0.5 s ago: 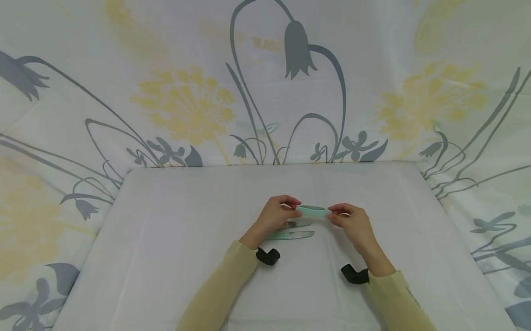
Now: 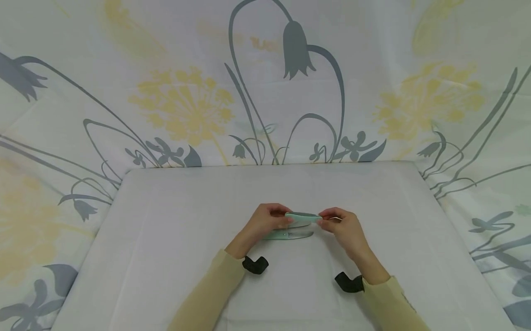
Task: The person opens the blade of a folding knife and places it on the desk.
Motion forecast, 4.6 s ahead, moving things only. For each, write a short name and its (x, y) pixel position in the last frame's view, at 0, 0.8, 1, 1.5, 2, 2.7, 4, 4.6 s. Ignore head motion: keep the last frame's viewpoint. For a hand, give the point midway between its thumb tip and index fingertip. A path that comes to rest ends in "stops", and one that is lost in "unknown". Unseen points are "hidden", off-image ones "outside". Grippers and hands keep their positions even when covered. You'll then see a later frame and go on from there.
mint green folding knife: (304, 218) (290, 232) (288, 234) (287, 234) (289, 234) stops
left hand: (295, 216) (284, 228) (285, 230) (284, 230) (284, 231) (285, 233) (285, 229) (278, 225)
right hand: (321, 218) (296, 223) (290, 225) (288, 226) (290, 223) (299, 215) (294, 214) (303, 211)

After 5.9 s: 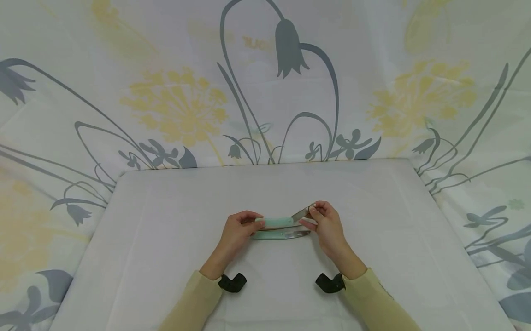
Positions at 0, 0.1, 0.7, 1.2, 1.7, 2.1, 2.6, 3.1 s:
mint green folding knife: (283, 222) (283, 222) (284, 220) (277, 215) (273, 212) (273, 214) stops
left hand: (267, 220) (267, 221) (268, 227) (260, 217) (254, 211) stops

